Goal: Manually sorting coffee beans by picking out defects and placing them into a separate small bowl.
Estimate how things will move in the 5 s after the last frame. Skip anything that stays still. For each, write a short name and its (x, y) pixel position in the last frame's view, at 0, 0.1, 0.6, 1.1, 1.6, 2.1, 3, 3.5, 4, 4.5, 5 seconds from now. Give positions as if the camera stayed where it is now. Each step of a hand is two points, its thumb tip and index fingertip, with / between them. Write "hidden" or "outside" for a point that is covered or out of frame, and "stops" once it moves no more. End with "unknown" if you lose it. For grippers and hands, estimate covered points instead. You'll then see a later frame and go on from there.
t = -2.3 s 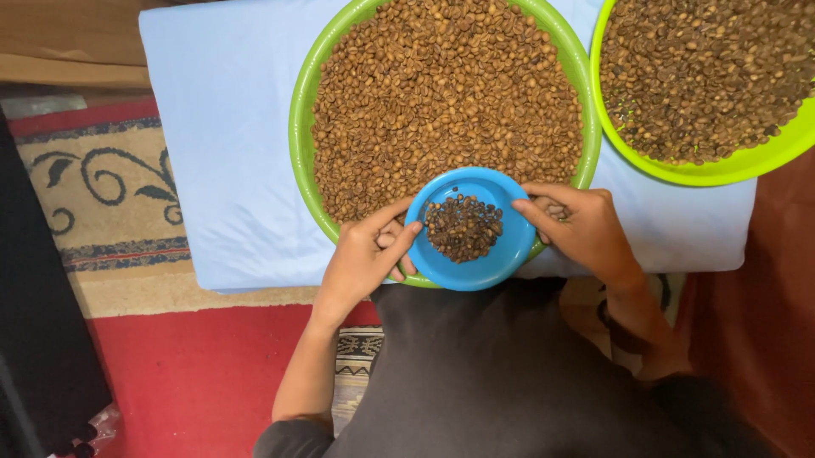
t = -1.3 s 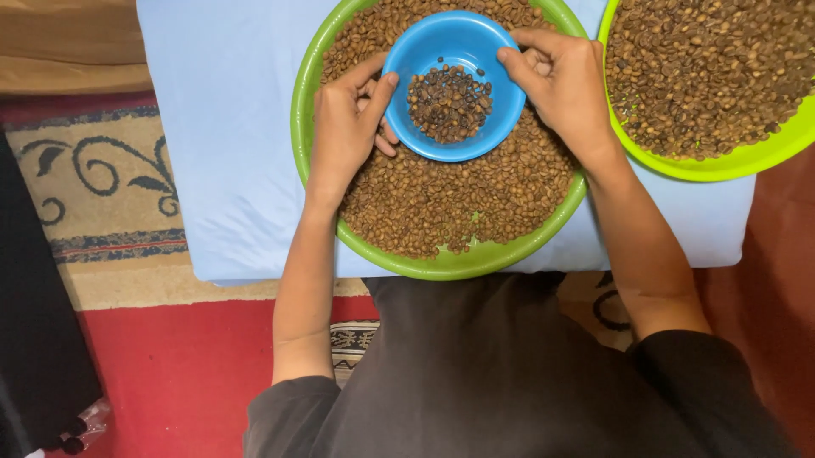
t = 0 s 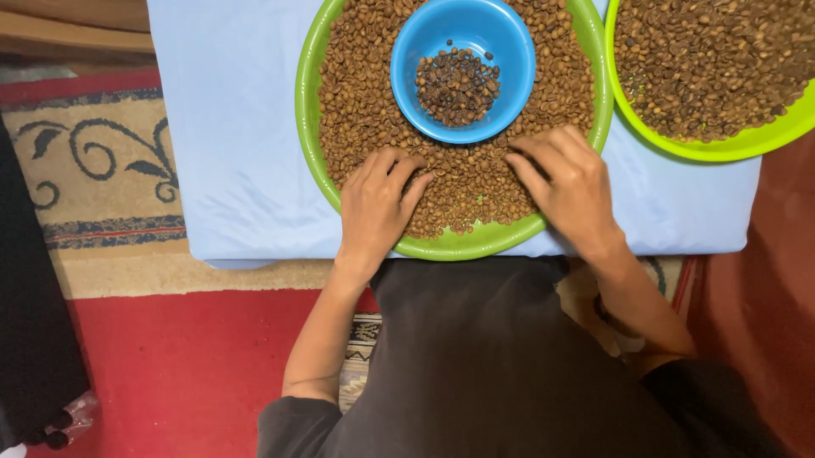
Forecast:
left hand: (431, 176)/(420, 164) (432, 176)/(419, 164) (421, 172)/(418, 170) (423, 176)/(420, 173) (424, 180)/(421, 176) (439, 181)/(446, 169) (452, 100)/(440, 93) (459, 171)/(452, 164) (477, 160)/(471, 147) (473, 163)/(467, 158) (471, 164)/(466, 166)
right hand: (511, 156)/(515, 144) (482, 168)/(484, 157) (444, 173)/(446, 163) (478, 193)/(472, 186) (478, 194)/(478, 188) (482, 176)/(480, 170) (475, 99)/(474, 82) (490, 162)/(492, 157) (487, 163)/(493, 154) (492, 170)/(493, 160) (507, 169)/(507, 156)

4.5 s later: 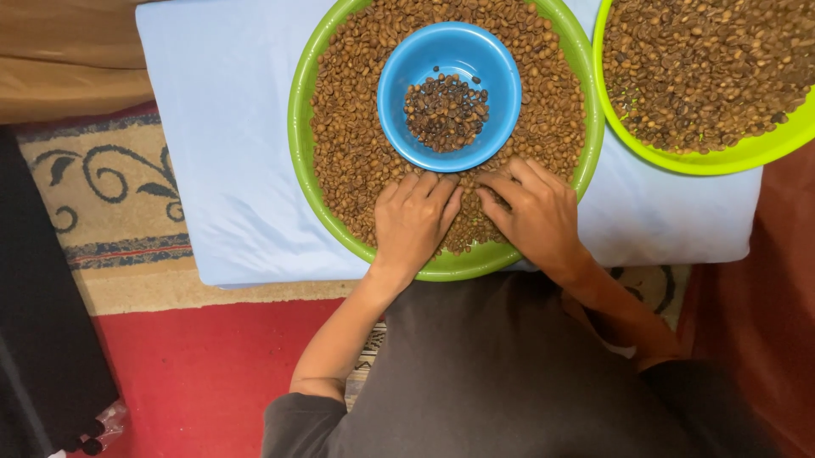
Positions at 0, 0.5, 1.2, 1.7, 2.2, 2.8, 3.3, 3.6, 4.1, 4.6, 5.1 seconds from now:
left hand: (461, 185)/(454, 180) (459, 185)/(454, 187) (460, 194)/(453, 189) (451, 195)/(448, 191) (437, 209)/(433, 197) (405, 211)/(406, 201) (431, 220)/(428, 211) (427, 218)/(423, 212) (429, 215)/(424, 208) (443, 215)/(439, 203) (453, 199)/(441, 186)
right hand: (481, 190)/(481, 180) (494, 191)/(493, 179) (485, 158)/(483, 147) (447, 125)/(449, 115) (462, 169)/(460, 154) (460, 210)/(465, 205) (454, 214)/(457, 204) (460, 214)/(459, 205) (448, 214)/(450, 203) (453, 214)/(450, 207) (471, 205)/(473, 195)

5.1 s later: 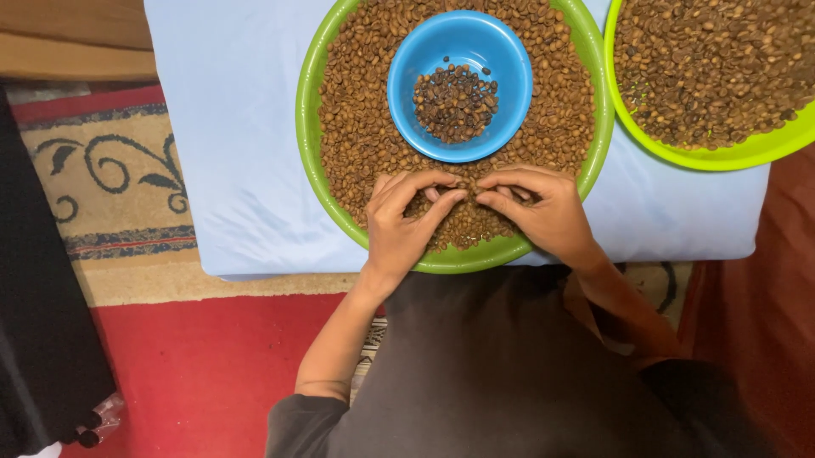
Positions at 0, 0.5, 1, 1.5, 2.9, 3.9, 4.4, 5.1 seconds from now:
left hand: (464, 191)/(453, 177) (452, 105)/(452, 98) (441, 93)/(435, 101) (405, 111)/(409, 102) (424, 240)/(434, 231) (370, 229)/(367, 214) (370, 226)/(368, 211) (395, 215)/(391, 212)
right hand: (481, 198)/(483, 187) (468, 193)/(467, 182) (445, 202)/(457, 193) (442, 201)/(450, 196) (483, 223)/(506, 186) (473, 138)/(473, 129) (456, 107)/(450, 96) (432, 224)/(436, 209)

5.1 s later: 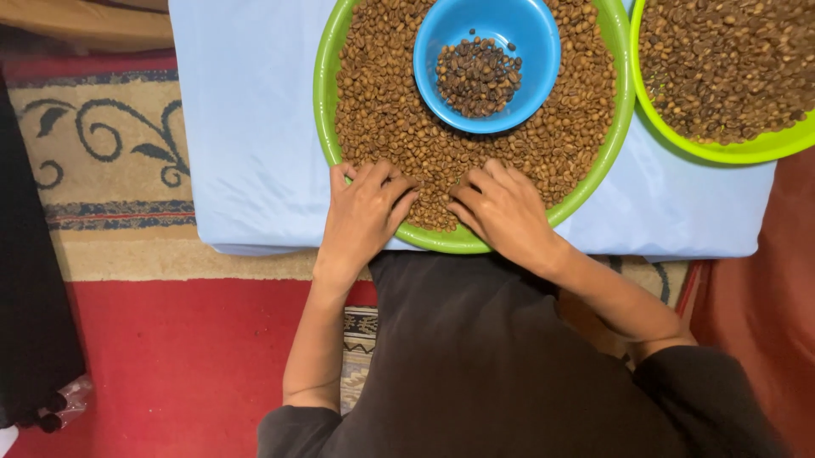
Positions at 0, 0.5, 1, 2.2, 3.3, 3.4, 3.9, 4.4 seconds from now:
left hand: (416, 192)/(412, 189) (373, 144)/(368, 134) (396, 142)/(402, 137) (457, 80)/(460, 72) (380, 144)/(382, 140) (378, 145)/(380, 142) (400, 156)/(388, 145) (404, 156)/(398, 151)
right hand: (450, 204)/(455, 190) (466, 185)/(458, 178) (484, 159)/(478, 143) (509, 83)/(510, 73) (471, 162)/(471, 155) (468, 169)/(469, 160) (484, 177)/(486, 163) (468, 184)/(463, 176)

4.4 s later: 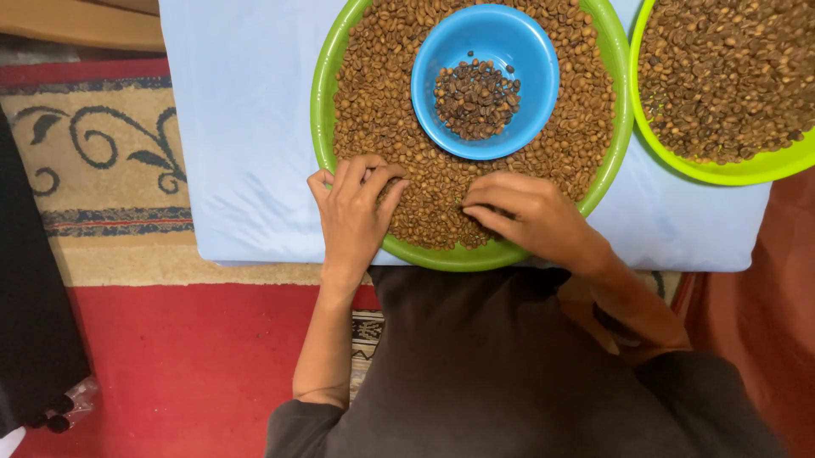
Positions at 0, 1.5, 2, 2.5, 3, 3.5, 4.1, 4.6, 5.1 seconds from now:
left hand: (406, 178)/(401, 174) (431, 171)/(440, 174) (465, 137)/(473, 137) (465, 117)/(462, 123) (469, 168)/(470, 157) (512, 202)/(524, 176) (525, 201)/(533, 174) (526, 205)/(520, 186) (518, 195)/(537, 182)
right hand: (472, 210)/(466, 202) (477, 206)/(472, 192) (496, 138)/(494, 129) (489, 116)/(491, 107) (582, 139)/(586, 116) (537, 176)/(540, 158) (543, 143)/(551, 135) (542, 163)/(546, 153) (541, 196)/(538, 185)

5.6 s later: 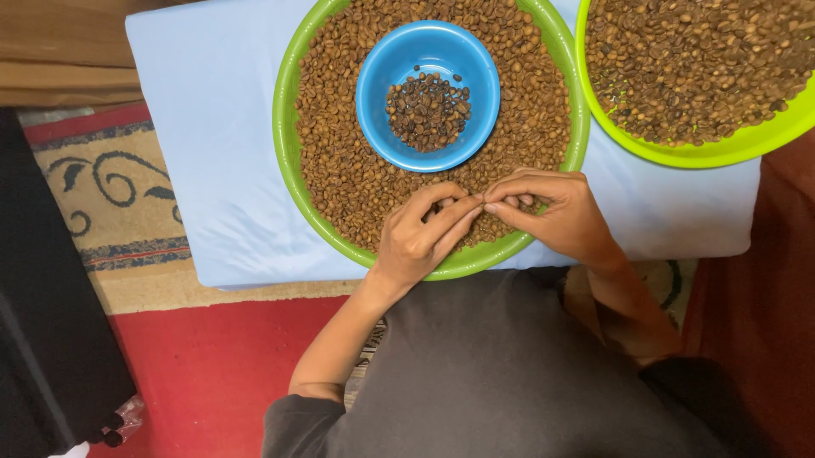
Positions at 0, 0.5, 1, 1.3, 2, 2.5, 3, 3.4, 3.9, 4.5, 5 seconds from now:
left hand: (475, 207)/(480, 198) (414, 112)/(408, 102) (426, 116)/(420, 109) (444, 120)/(438, 112) (386, 182)/(392, 174) (397, 220)/(391, 209) (422, 251)/(413, 227) (417, 225)/(409, 213) (422, 262)/(413, 252) (415, 254)/(411, 252) (451, 274)/(447, 268)
right hand: (493, 205)/(490, 202) (524, 130)/(530, 113) (530, 131)/(533, 118) (532, 146)/(541, 126) (502, 208)/(501, 191) (480, 201)/(476, 183) (462, 219)/(457, 205) (451, 236)/(455, 227) (499, 238)/(494, 229) (466, 247)/(465, 239) (473, 269)/(481, 265)

